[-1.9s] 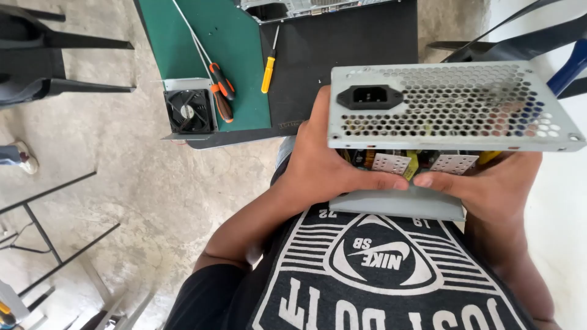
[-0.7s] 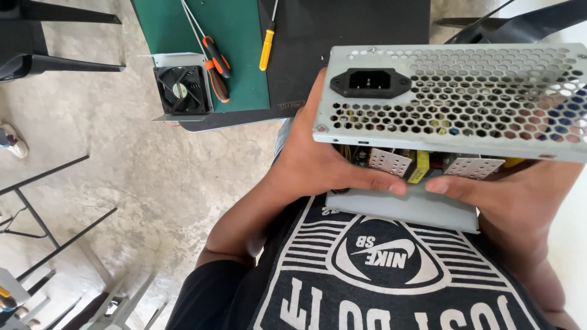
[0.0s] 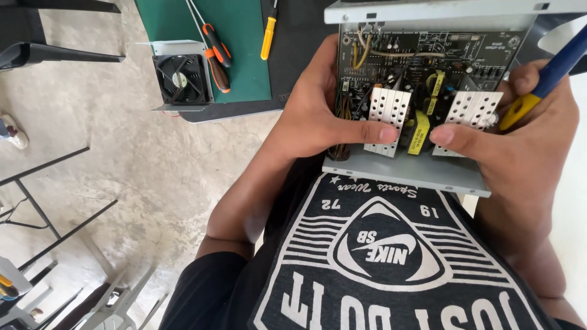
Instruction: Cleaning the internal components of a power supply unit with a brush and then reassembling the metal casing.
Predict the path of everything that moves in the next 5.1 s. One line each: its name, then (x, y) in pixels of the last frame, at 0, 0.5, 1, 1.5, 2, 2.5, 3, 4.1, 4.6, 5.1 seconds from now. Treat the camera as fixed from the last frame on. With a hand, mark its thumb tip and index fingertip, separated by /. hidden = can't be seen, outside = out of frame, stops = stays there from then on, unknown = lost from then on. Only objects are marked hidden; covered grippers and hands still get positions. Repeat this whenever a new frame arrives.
open power supply unit: (424, 96) (413, 88) (415, 95) (417, 94) (411, 93) (444, 77) (440, 84) (430, 88) (431, 100) (423, 110)
blue and yellow paintbrush: (553, 73) (546, 65) (551, 70) (553, 68) (548, 71) (493, 47) (501, 57) (487, 74) (489, 51) (486, 49)
left hand: (393, 134)/(376, 47) (387, 120)/(373, 48) (382, 127)/(372, 48) (375, 123)/(374, 44) (375, 123)/(372, 46) (447, 156)/(393, 26) (432, 141)/(387, 32) (426, 143)/(375, 49) (434, 185)/(397, 26) (422, 191)/(395, 31)
right hand: (433, 127)/(521, 87) (436, 110)/(508, 84) (419, 124)/(507, 93) (423, 124)/(513, 90) (413, 129)/(506, 91) (467, 105)/(451, 45) (467, 112)/(483, 77) (453, 120)/(468, 83) (471, 112)/(470, 64) (472, 118)/(450, 56)

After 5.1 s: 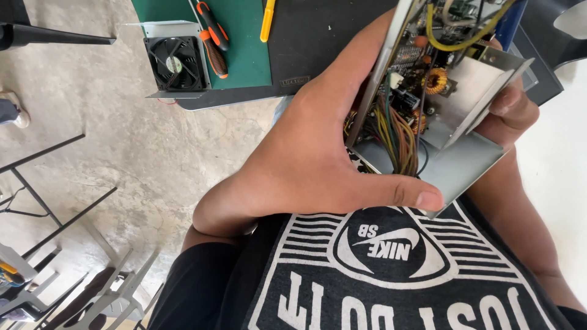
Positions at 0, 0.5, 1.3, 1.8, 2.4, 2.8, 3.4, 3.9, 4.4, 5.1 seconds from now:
open power supply unit: (438, 96) (434, 94) (433, 99) (434, 95) (431, 94) (431, 91) (449, 82) (426, 64) (395, 65) (382, 81)
blue and yellow paintbrush: (509, 26) (543, 23) (541, 41) (531, 77) hidden hidden (516, 20) outside outside (541, 7)
left hand: (446, 197)/(417, 2) (420, 198)/(401, 13) (399, 168)/(379, 26) (396, 163)/(370, 37) (400, 169)/(361, 41) (407, 164)/(360, 35) (450, 194)/(406, 2) (405, 199)/outside (324, 201)/(329, 4) (369, 151)/(320, 16)
right hand: (488, 104)/(467, 35) (491, 108)/(500, 57) (486, 118)/(507, 71) (482, 122)/(503, 60) (470, 127)/(479, 46) (465, 131)/(509, 47) (503, 86)/(474, 6) (494, 53)/(426, 3) (471, 70)/(494, 45) (471, 86)/(496, 56)

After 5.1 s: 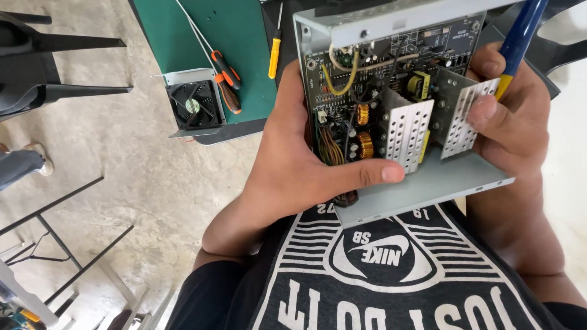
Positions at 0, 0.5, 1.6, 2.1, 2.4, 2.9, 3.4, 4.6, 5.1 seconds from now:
open power supply unit: (396, 108) (396, 94) (350, 98) (325, 112) (316, 101) (343, 81) (366, 79) (349, 61) (346, 82)
blue and yellow paintbrush: (521, 39) (529, 48) (550, 40) (507, 43) (495, 38) (514, 38) (500, 30) (458, 15) hidden
left hand: (398, 167)/(342, 65) (392, 141)/(329, 73) (324, 139)/(321, 63) (293, 132)/(294, 55) (284, 126)/(291, 50) (307, 114)/(302, 35) (338, 115)/(303, 41) (337, 99)/(308, 47) (325, 130)/(302, 61)
right hand: (473, 105)/(490, 78) (447, 107)/(492, 83) (391, 152)/(462, 107) (402, 165)/(435, 130) (398, 162)/(432, 129) (435, 134)/(449, 116) (438, 120)/(456, 87) (392, 100)/(443, 80) unknown

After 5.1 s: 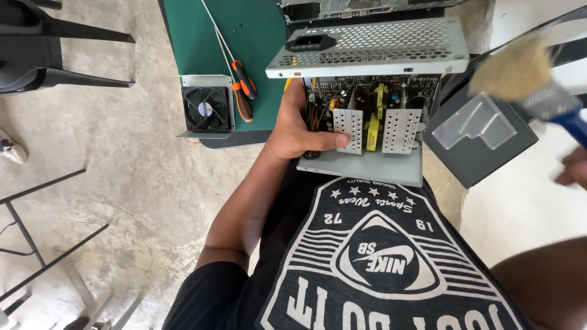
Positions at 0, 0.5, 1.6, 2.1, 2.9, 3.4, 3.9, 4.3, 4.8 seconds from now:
open power supply unit: (369, 103) (375, 89) (362, 72) (368, 79) (368, 91) (370, 95) (379, 120) (383, 119) (385, 109)
blue and yellow paintbrush: hidden hidden (428, 133) (454, 119) (488, 99) (518, 82) (463, 148) (458, 163) (452, 152)
left hand: (343, 145)/(330, 78) (353, 130)/(337, 76) (362, 110)/(314, 52) (363, 116)/(323, 56) (330, 124)/(327, 57) (311, 124)/(326, 67) (339, 151)/(331, 75) (347, 145)/(342, 65) (347, 135)/(344, 54)

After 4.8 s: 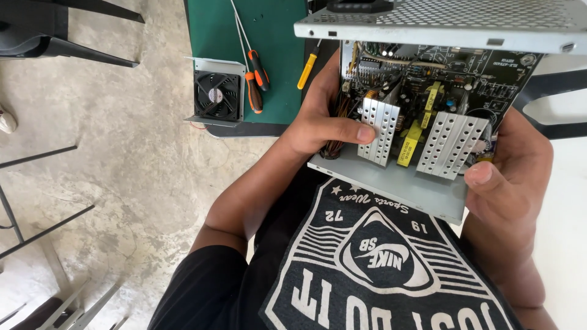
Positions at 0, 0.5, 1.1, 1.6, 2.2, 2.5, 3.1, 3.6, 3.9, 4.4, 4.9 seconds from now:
open power supply unit: (422, 105) (422, 102) (404, 80) (401, 76) (395, 76) stops
blue and yellow paintbrush: (486, 154) (483, 157) (451, 72) (444, 68) (438, 65) (454, 75) (319, 83) (316, 78) stops
metal cover with fan: (217, 93) (217, 93) (217, 93) (217, 93) (217, 93) (217, 93) (217, 93) (216, 86) (208, 85) (214, 121) (246, 148)
left hand: (373, 130)/(380, 49) (383, 120)/(390, 55) (386, 103)/(373, 65) (377, 126)/(358, 107) (366, 126)/(361, 119) (318, 116)/(319, 110) (206, 88)/(191, 85) (244, 102)/(185, 75) (227, 99)/(178, 78) (203, 123)/(222, 116) (234, 92)/(267, 132)
right hand: (471, 166)/(450, 114) (454, 170)/(446, 102) (427, 110)/(415, 99) (418, 94)/(421, 102) (450, 77)/(441, 88) (459, 90)/(451, 103) (311, 107)/(315, 106) (308, 103)/(316, 100) (306, 102)/(315, 98) (253, 120)/(261, 91) (267, 144)/(275, 103)

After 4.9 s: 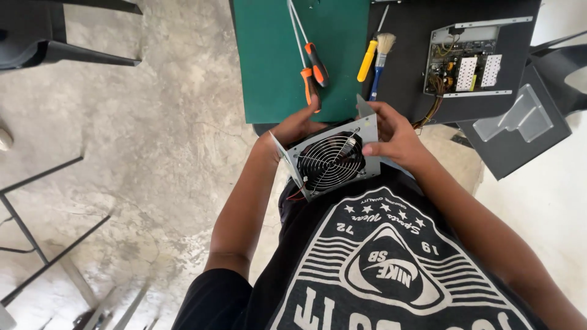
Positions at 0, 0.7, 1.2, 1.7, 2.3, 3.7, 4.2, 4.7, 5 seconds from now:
metal cover with fan: (328, 156) (338, 138) (341, 144) (364, 148) (514, 72) (489, 75) (486, 79) (486, 79) (479, 81)
left hand: (313, 96)/(344, 135) (323, 106)/(341, 107) (348, 102)/(361, 103) (385, 77)/(393, 76) (492, 46)/(472, 51) (454, 74)/(463, 40) (451, 62)/(459, 45) (463, 64)/(428, 56) (462, 100)/(456, 105)
right hand: (360, 152)/(359, 104) (417, 127)/(424, 130) (420, 130)/(432, 126) (455, 144)/(459, 133) (541, 75)/(552, 52) (534, 40)/(527, 27) (522, 41)/(524, 37) (537, 34)/(526, 28) (528, 35)/(508, 39)

